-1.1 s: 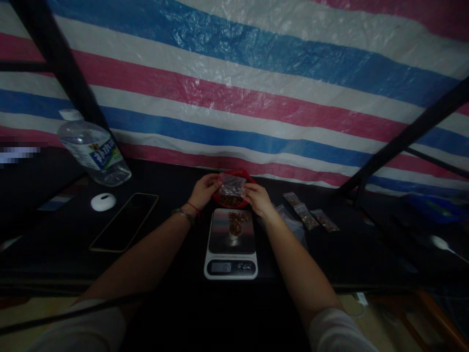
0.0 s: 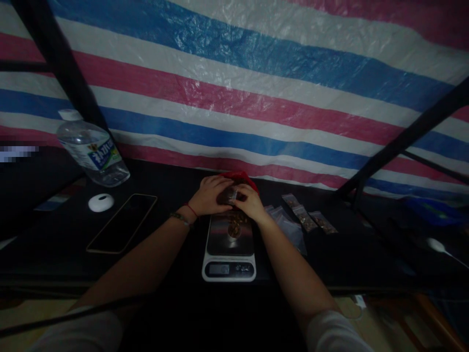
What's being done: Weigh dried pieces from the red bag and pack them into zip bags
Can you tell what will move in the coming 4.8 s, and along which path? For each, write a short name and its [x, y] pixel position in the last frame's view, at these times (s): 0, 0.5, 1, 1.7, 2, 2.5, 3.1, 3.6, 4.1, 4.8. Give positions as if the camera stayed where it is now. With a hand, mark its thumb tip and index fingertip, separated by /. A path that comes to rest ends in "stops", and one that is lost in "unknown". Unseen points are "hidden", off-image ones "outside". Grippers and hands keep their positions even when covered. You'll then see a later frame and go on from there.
small clear zip bag: [230, 196] [222, 192] [220, 190] [231, 200] [231, 201] [230, 202] [210, 179] [213, 181] [217, 182] [220, 186]
small clear measuring cup: [233, 232] [233, 232] [234, 232] [249, 198] [245, 200] [242, 199] [273, 191] [267, 197] stops
left hand: [231, 207]/[233, 183] [228, 201]/[229, 187] [228, 201]/[224, 183] [235, 211]/[237, 193] [238, 212]/[238, 195] [238, 211]/[239, 192] [214, 178]/[213, 172] [218, 183]/[217, 175] [221, 185]/[220, 177] [225, 190]/[225, 181]
right hand: [231, 200]/[230, 189] [238, 188]/[231, 189] [240, 248]/[228, 220] [243, 206]/[245, 190] [241, 207]/[244, 196] [244, 205]/[245, 190] [269, 195]/[271, 185] [249, 207]/[246, 198] [236, 225]/[231, 218] [236, 221]/[229, 222]

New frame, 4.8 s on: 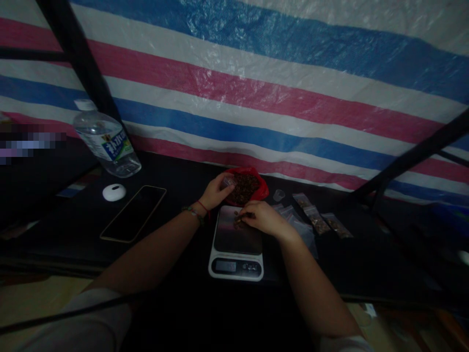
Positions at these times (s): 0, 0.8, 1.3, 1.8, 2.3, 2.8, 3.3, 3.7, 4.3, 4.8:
small clear zip bag: [229, 182] [230, 187] [231, 192] [229, 185] [231, 186] [230, 185] [236, 197] [236, 194] [236, 192] [235, 190]
small heap of brown dried pieces: [240, 221] [242, 218] [240, 219] [240, 219] [239, 221] [239, 218] [246, 200] hidden hidden hidden
left hand: [234, 186]/[234, 177] [237, 193]/[237, 181] [242, 202]/[244, 184] [237, 192]/[237, 179] [237, 191]/[236, 179] [237, 192]/[237, 179] [241, 205]/[245, 191] [243, 203]/[246, 189] [244, 199]/[244, 185] [240, 197]/[243, 185]
right hand: [244, 219]/[237, 219] [249, 213]/[243, 213] [237, 191]/[233, 184] [244, 201]/[241, 202] [236, 226]/[232, 222] [238, 222]/[234, 222] [247, 203]/[242, 200] [240, 192]/[236, 187] [244, 188]/[240, 182] [243, 190]/[236, 185]

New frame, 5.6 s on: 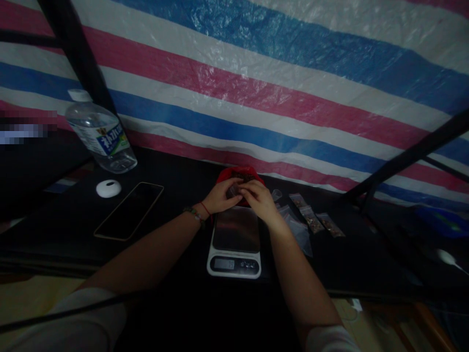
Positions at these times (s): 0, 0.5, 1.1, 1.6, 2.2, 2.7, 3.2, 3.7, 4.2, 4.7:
small clear zip bag: [234, 190] [245, 186] [250, 185] [245, 182] [251, 190] [248, 197] [247, 201] [247, 201] [245, 205] [245, 205]
left hand: [241, 197]/[244, 181] [243, 197]/[244, 186] [245, 198]/[243, 189] [243, 193]/[241, 186] [243, 195]/[243, 191] [244, 193]/[240, 194] [240, 186]/[238, 189] stops
right hand: [244, 192]/[237, 189] [257, 185]/[256, 184] [247, 192]/[246, 185] [252, 190]/[251, 193] [248, 192]/[245, 190] [254, 188]/[252, 187] [250, 189]/[250, 191] [252, 189]/[251, 191] [247, 191]/[245, 192] [248, 190]/[244, 193]

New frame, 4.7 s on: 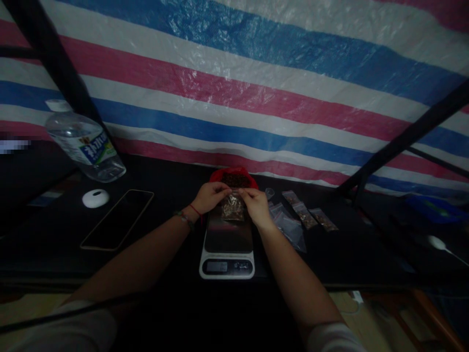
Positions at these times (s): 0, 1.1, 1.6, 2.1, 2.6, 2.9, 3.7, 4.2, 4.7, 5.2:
small clear zip bag: [233, 205] hidden [311, 206] stops
small clear zip bag: hidden hidden hidden hidden [274, 216] [277, 209] [225, 191] [230, 193] [236, 200] [235, 187]
left hand: [231, 191]/[230, 193] [225, 186]/[225, 186] [219, 184]/[221, 183] [223, 187]/[225, 186] [224, 188]/[225, 187] [224, 187]/[225, 187] [231, 195]/[235, 177] [230, 197]/[235, 177] [233, 200]/[241, 182] [223, 186]/[221, 167]

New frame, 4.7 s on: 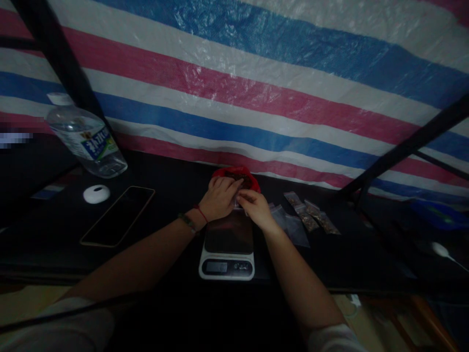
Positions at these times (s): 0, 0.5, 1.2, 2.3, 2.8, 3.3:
small clear zip bag: [237, 200] [237, 187] [236, 190] [230, 199] [208, 178] [211, 184]
red plastic bag of dried pieces: [239, 179] [239, 179] [239, 179] [239, 179] [234, 188] [232, 187]
left hand: [234, 200]/[243, 182] [225, 186]/[223, 167] [228, 188]/[228, 175] [235, 207]/[238, 189] [217, 182]/[212, 176] [216, 191]/[214, 180]
right hand: [237, 199]/[233, 197] [244, 194]/[242, 189] [240, 199]/[241, 184] [238, 200]/[235, 194] [238, 183]/[244, 175] [244, 191]/[240, 183]

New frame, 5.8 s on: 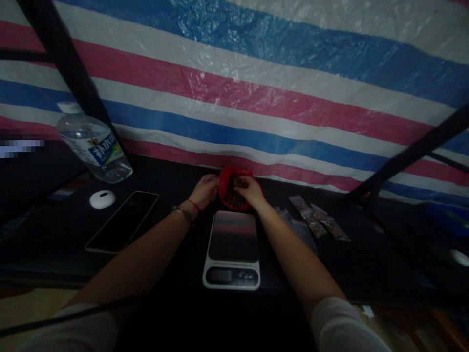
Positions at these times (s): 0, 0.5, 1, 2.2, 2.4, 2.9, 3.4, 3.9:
small clear zip bag: hidden [207, 178] [212, 178] [224, 177] [224, 183] [211, 179] [215, 185] [209, 180]
small clear measuring cup: hidden [237, 200] [232, 215] stops
right hand: [235, 189]/[236, 180] [236, 197]/[236, 185] [241, 198]/[237, 183] [229, 180]/[226, 179] [221, 189]/[219, 181] [229, 190]/[228, 182] [230, 194]/[224, 191] [232, 197]/[225, 196]

